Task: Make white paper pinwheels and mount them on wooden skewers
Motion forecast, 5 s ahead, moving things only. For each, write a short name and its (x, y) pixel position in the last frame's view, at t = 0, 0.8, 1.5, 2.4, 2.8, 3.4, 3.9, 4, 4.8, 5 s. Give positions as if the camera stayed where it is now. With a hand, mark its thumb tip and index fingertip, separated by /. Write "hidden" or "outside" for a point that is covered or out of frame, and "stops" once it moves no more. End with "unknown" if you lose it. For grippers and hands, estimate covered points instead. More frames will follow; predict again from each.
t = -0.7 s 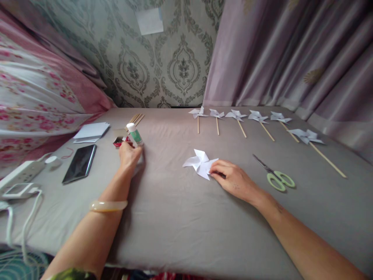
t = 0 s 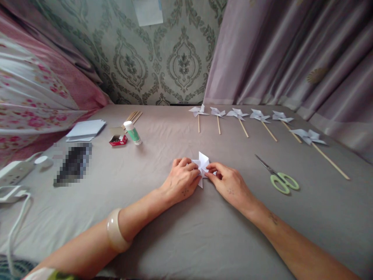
left hand: (200, 177)/(199, 179) (204, 182)/(201, 180) (203, 181)/(204, 180) (204, 181)/(203, 180) (202, 177)/(201, 179) (178, 149)/(185, 159) (171, 146)/(179, 155) (171, 146)/(179, 155) (185, 162)/(187, 160) (171, 149)/(170, 148)
right hand: (207, 172)/(205, 170) (207, 171)/(202, 173) (206, 172)/(200, 171) (205, 173)/(199, 174) (205, 174)/(202, 177) (205, 170)/(200, 174) (208, 167)/(200, 168) (209, 168)/(200, 168) (214, 179)/(203, 177) (217, 177)/(205, 174)

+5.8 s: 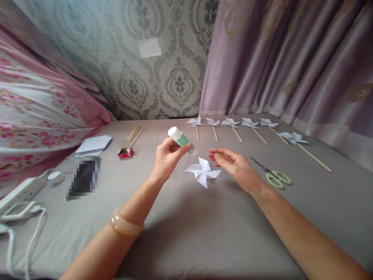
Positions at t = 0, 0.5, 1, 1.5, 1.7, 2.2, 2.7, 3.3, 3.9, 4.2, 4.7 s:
green and white glue stick: (181, 140) (223, 151) (212, 161) (203, 164) (202, 165) (200, 164) (200, 164) (201, 160) (195, 165) (194, 164) (202, 152)
left hand: (188, 145)/(184, 145) (209, 168)/(209, 166) (201, 180)/(200, 181) (200, 181)/(200, 181) stops
right hand: (213, 157)/(208, 156) (233, 148)/(231, 152) (211, 161)/(212, 153) (205, 167)/(199, 157) (205, 167)/(197, 157) (203, 167)/(194, 158) (204, 166)/(193, 158) (206, 163)/(194, 154) (200, 168)/(189, 162) (200, 169)/(188, 161) (208, 154)/(200, 146)

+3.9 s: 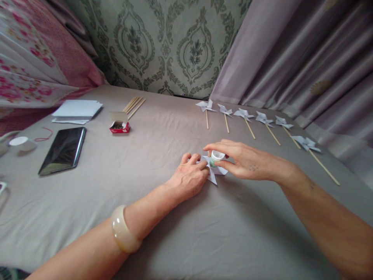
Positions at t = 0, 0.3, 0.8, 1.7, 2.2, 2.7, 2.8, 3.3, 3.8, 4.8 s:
green and white glue stick: (215, 159) (214, 158) (233, 144) (208, 155) (133, 116) (132, 119) (130, 119) (133, 120) stops
left hand: (206, 174)/(205, 175) (206, 174)/(205, 176) (206, 174)/(205, 176) (220, 162)/(214, 161) (142, 124)/(139, 123) (139, 126)/(136, 126) (139, 126)/(136, 125) (141, 132)/(134, 135) (210, 168)/(210, 167) (213, 177)/(214, 171)
right hand: (215, 162)/(202, 152) (214, 163)/(200, 151) (234, 148)/(224, 135) (221, 164)/(212, 162) (232, 158)/(228, 155) (231, 174)/(222, 169) (230, 177)/(220, 170) (222, 175)/(220, 174) (220, 169)/(217, 172) (217, 166)/(213, 167)

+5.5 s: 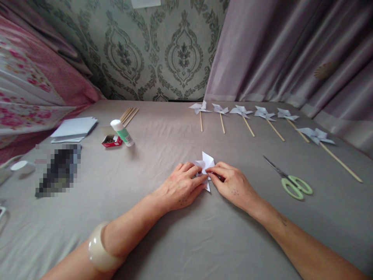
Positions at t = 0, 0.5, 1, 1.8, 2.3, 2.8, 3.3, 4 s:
left hand: (206, 186)/(209, 177) (206, 186)/(208, 178) (205, 186)/(207, 179) (196, 168)/(196, 169) (180, 150)/(181, 159) (173, 148)/(176, 155) (175, 149)/(177, 156) (173, 156)/(177, 161)
right hand: (210, 173)/(204, 173) (210, 175)/(202, 173) (212, 176)/(201, 174) (210, 172)/(204, 175) (211, 172)/(204, 175) (215, 168)/(204, 168) (221, 156)/(217, 159) (222, 163)/(220, 165)

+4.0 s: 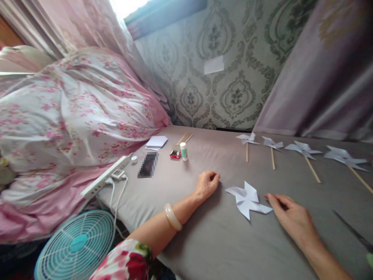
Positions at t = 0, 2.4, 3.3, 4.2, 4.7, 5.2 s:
small metal thumbtack: hidden hidden hidden (167, 148) (214, 165) (246, 176)
right hand: (269, 196)/(266, 199) (267, 198)/(266, 202) (265, 197)/(264, 200) (265, 197)/(264, 200) (273, 189)/(268, 189) (266, 196)/(260, 194)

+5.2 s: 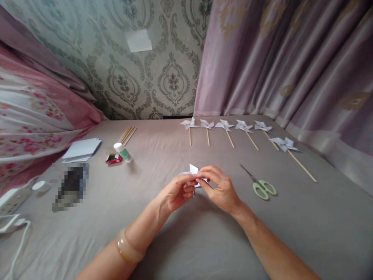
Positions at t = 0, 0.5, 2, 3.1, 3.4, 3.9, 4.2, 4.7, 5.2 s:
white paper pinwheel: (194, 173) (194, 173) (168, 158) stops
small metal thumbtack: (185, 165) (212, 166) hidden hidden hidden hidden hidden hidden hidden
left hand: (198, 177)/(194, 179) (186, 166)/(188, 168) (169, 161)/(166, 160) (170, 161)/(173, 160) stops
right hand: (199, 179)/(195, 179) (211, 166)/(211, 167) (170, 161)/(172, 163) (175, 161)/(174, 162) stops

